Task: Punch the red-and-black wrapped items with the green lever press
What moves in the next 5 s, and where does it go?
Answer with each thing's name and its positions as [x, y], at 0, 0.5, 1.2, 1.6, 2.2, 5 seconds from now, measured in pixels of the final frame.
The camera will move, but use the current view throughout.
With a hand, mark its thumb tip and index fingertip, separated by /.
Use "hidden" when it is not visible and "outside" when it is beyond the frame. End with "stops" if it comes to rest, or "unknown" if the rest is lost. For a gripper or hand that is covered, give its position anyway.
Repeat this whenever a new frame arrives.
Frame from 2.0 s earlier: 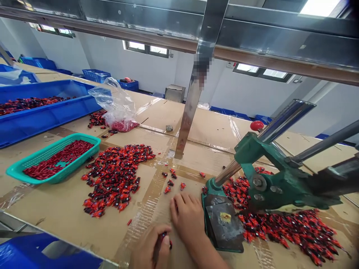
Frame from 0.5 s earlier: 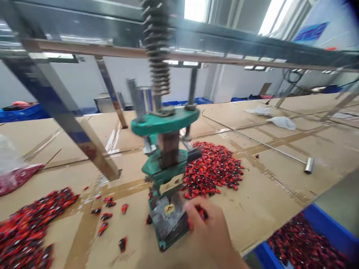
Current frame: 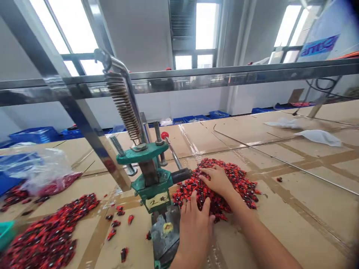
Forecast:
handful of red-and-black wrapped items: [117, 222] [117, 222] [117, 222] [117, 222] [117, 222] [101, 237]
left hand: [208, 215]/[207, 202] [133, 246]/[125, 227] [152, 239]/[154, 224] [150, 241]/[145, 242] [152, 206]/[157, 207] [108, 222]/[109, 236]
right hand: [201, 175]/[202, 169] [206, 183]/[206, 178] [197, 194]/[199, 196] [202, 191]/[204, 194] [202, 190]/[205, 195] unknown

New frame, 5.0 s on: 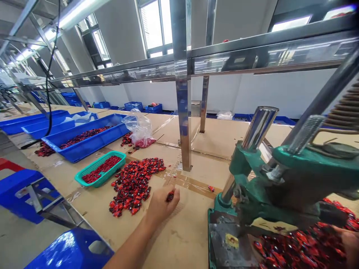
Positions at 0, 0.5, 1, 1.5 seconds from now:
handful of red-and-black wrapped items: [170, 197] [167, 225] outside [177, 268]
left hand: [177, 188]/[174, 199] [175, 196]/[173, 220] [185, 244]/outside [178, 219]/[184, 261]

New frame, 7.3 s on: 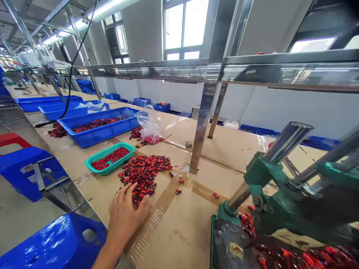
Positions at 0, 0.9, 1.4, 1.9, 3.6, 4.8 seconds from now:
press lever with red knob: [289, 166] hidden hidden hidden outside hidden
red-and-black wrapped item: hidden hidden [164, 199] hidden [239, 249] [242, 251]

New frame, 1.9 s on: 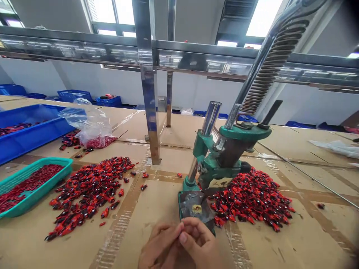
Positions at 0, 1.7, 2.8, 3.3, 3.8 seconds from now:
press lever with red knob: hidden [252, 143] hidden hidden [276, 137]
left hand: [180, 245]/[182, 231] [201, 217]/[199, 210] [204, 212]/[203, 208] [205, 214]/[203, 207] [205, 222]/[202, 218]
right hand: [183, 232]/[181, 227] [275, 116]/[247, 121] unknown

